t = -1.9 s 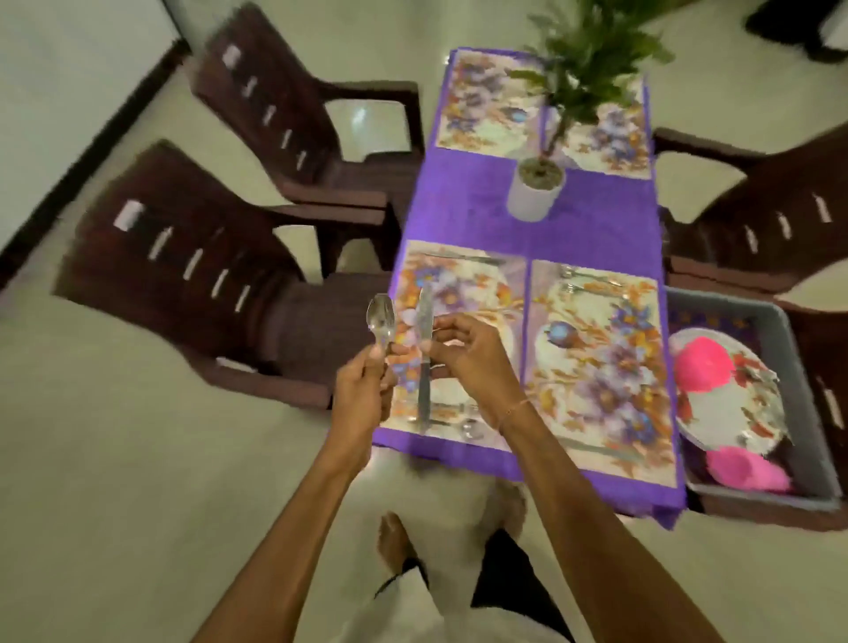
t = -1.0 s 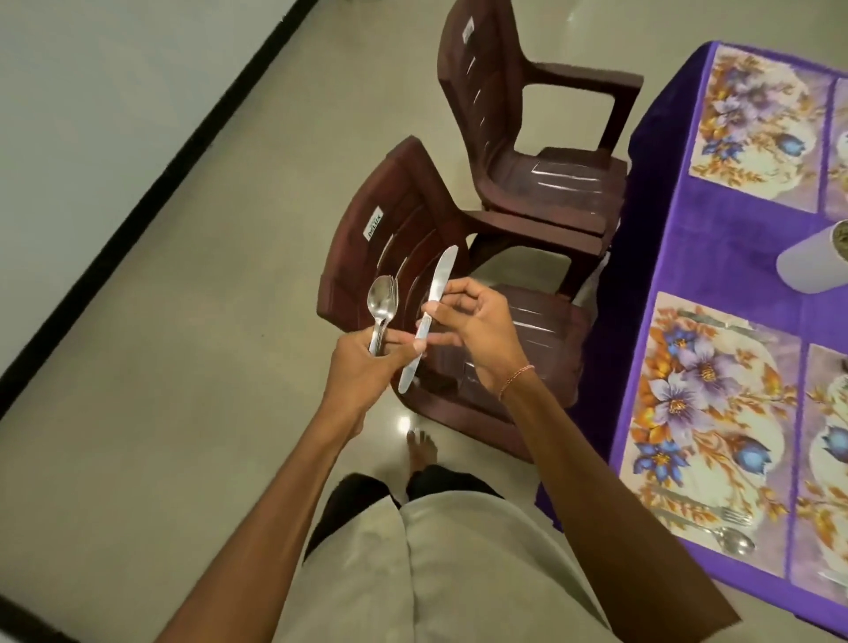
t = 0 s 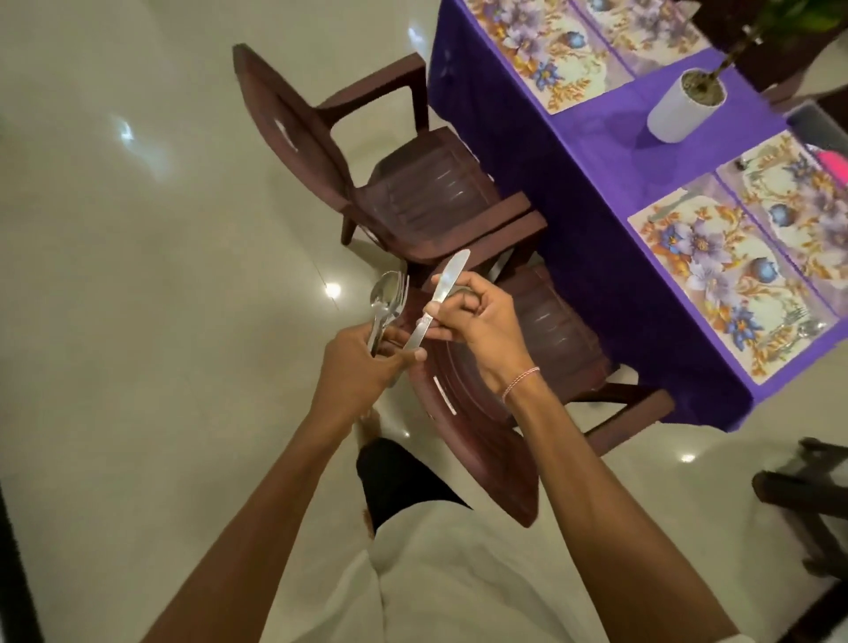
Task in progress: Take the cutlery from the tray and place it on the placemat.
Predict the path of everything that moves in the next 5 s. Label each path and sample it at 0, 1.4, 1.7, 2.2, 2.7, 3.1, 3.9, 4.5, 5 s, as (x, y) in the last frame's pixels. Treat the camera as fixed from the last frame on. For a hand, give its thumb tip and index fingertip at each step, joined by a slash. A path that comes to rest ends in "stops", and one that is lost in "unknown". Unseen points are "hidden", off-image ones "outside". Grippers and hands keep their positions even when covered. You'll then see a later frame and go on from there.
steel table knife: (435, 305) outside outside outside outside outside outside stops
steel spoon: (379, 318) outside outside outside outside outside outside outside outside
steel fork: (391, 316) hidden outside outside hidden hidden outside outside outside
left hand: (427, 353)/(407, 346) outside outside outside outside outside outside outside outside
right hand: (430, 308)/(434, 284) outside outside outside outside (489, 2)/(492, 5) outside outside outside

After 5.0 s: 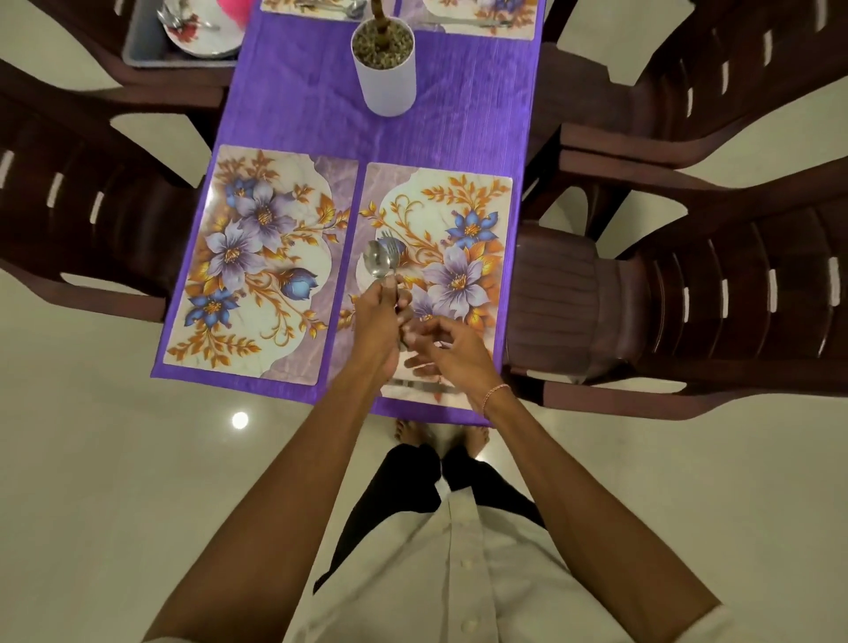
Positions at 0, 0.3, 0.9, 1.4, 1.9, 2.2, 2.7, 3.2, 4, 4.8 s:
steel spoon: (386, 278) (414, 256) (449, 198) (438, 187) (431, 184) stops
steel fork: (394, 276) (421, 249) (319, 128) (376, 170) (363, 179) (364, 180) (386, 198) (431, 194) stops
left hand: (391, 282)/(405, 290) (421, 249)/(441, 250) (329, 140)/(336, 142) (399, 177)/(396, 180) (396, 169)/(390, 182) (396, 176)/(393, 184) (379, 186)/(379, 176) (390, 186)/(391, 186) (384, 185)/(381, 185) (358, 253)/(315, 213)
right hand: (409, 336)/(416, 339) (445, 305)/(448, 302) (484, 218)/(483, 207) (474, 191)/(471, 183) (468, 181)/(476, 181) (470, 178)/(477, 180) (405, 221)/(408, 219) (468, 195)/(468, 192) (468, 191)/(470, 192) (417, 239)/(441, 195)

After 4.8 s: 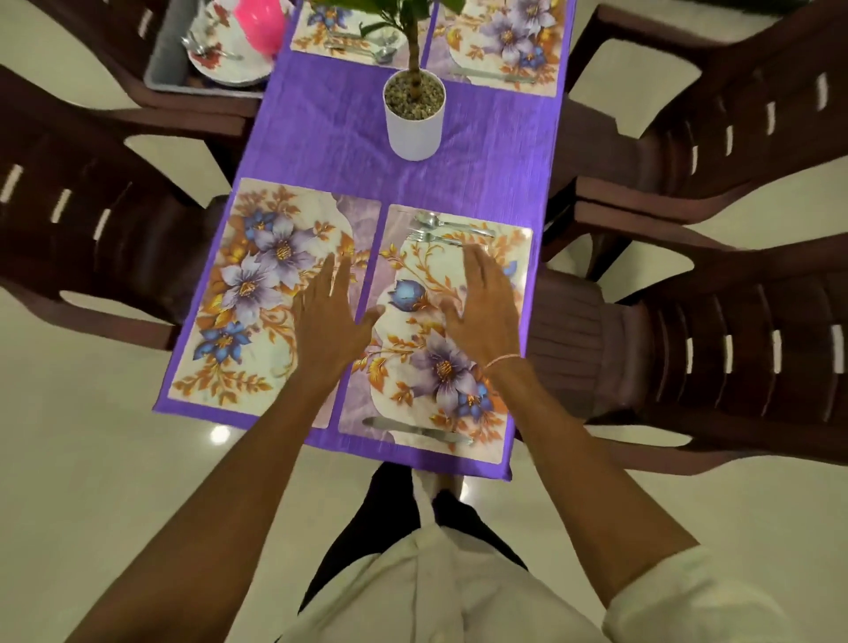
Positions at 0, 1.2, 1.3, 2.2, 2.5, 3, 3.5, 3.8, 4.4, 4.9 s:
steel table knife: hidden hidden hidden (204, 32) (204, 32) (204, 32) (204, 32) (204, 33) outside outside
steel spoon: hidden (219, 53) (219, 53) (219, 53) (219, 53) (219, 53) (219, 53) (210, 51) (225, 20) (241, 19)
left hand: (383, 302)/(342, 259) outside outside outside outside outside outside (195, 9)/(202, 15) outside outside
right hand: (444, 293)/(469, 251) outside outside outside outside outside (173, 33)/(195, 26) (204, 47)/(215, 42) (210, 18)/(213, 14) (224, 13)/(223, 12)

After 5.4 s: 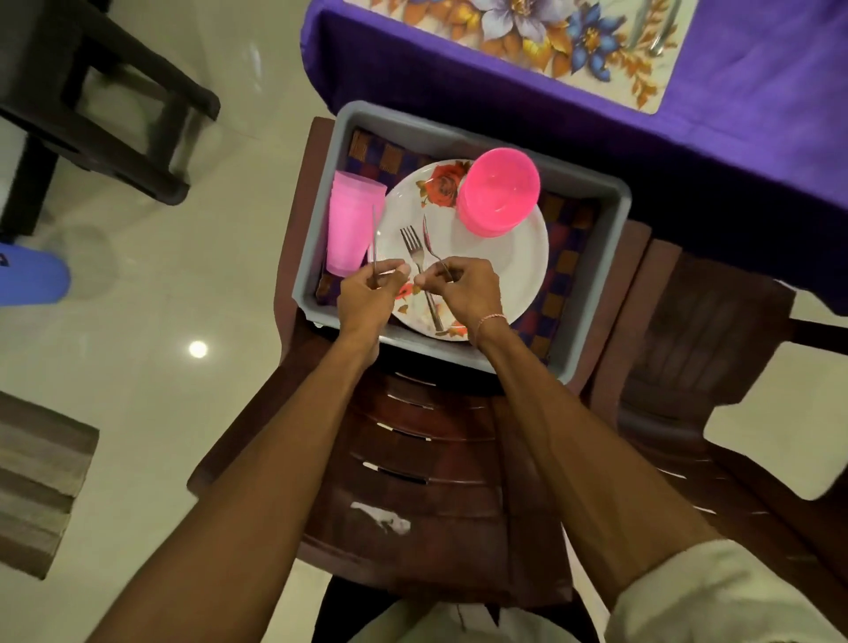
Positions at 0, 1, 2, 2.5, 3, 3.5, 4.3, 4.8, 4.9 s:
steel table knife: (374, 259) (760, 597) outside outside outside outside outside outside outside
steel spoon: (436, 253) outside outside outside outside outside outside outside outside
steel fork: (423, 277) (801, 546) outside outside outside outside outside hidden hidden
left hand: (408, 269)/(406, 266) (829, 598)/(800, 587) outside outside outside outside outside outside outside
right hand: (418, 283)/(425, 283) (836, 565)/(830, 558) outside outside outside outside outside outside outside

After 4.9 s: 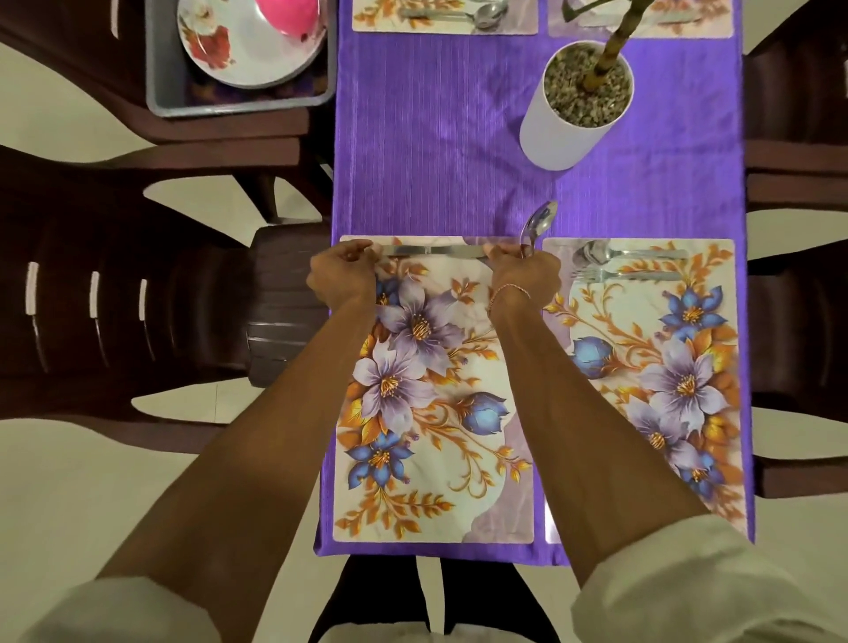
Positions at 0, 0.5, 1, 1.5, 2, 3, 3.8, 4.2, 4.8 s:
steel spoon: (531, 240) (532, 240) (537, 245) (465, 365) (475, 493) (518, 513) (557, 541) (497, 550) (447, 555)
steel fork: hidden hidden hidden hidden (436, 492) (430, 520) (433, 532) (435, 541) (435, 541)
left hand: (371, 246)/(363, 244) (374, 238)/(362, 239) (363, 230)/(344, 239) (444, 422)/(462, 412) (409, 495)/(429, 497) (386, 492)/(378, 485) (399, 508)/(389, 498) (448, 546)/(451, 541) (388, 522)/(384, 513)
right hand: (491, 241)/(502, 251) (490, 237)/(502, 248) (492, 245)/(501, 256) (476, 354)/(448, 357) (463, 450)/(455, 449) (480, 495)/(487, 494) (577, 507)/(538, 496) (513, 508)/(511, 505) (496, 523)/(496, 511)

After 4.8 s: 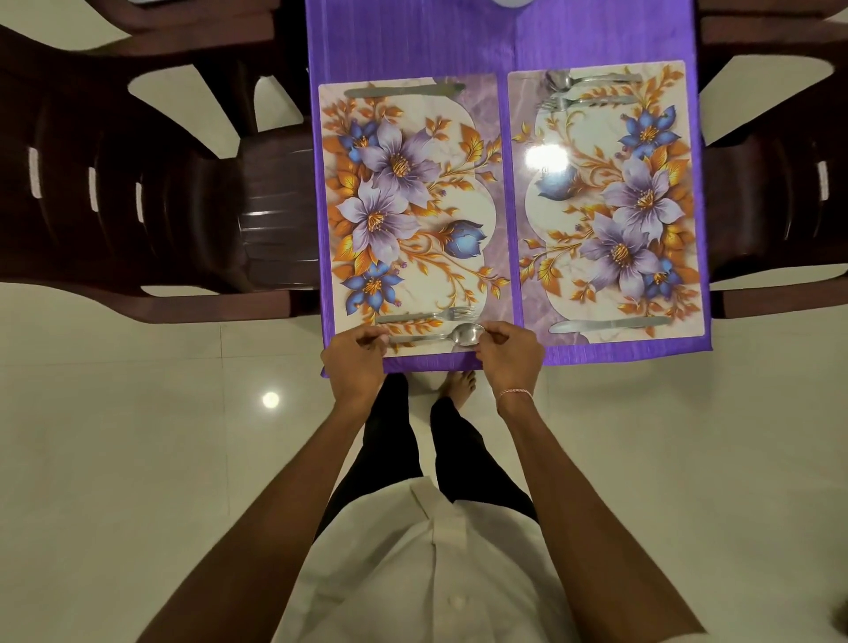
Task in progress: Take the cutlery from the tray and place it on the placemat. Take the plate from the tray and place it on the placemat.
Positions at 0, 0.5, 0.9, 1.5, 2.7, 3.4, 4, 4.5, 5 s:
steel spoon: (436, 337) (435, 337) (435, 339) (410, 347) hidden hidden hidden hidden hidden
left hand: (385, 334)/(381, 330) (383, 331)/(375, 327) (380, 329)/(371, 326) (216, 299)/(164, 268) outside outside outside outside outside
right hand: (481, 329)/(480, 324) (482, 327)/(482, 321) (487, 322)/(487, 320) (283, 272)/(309, 217) outside outside outside outside outside

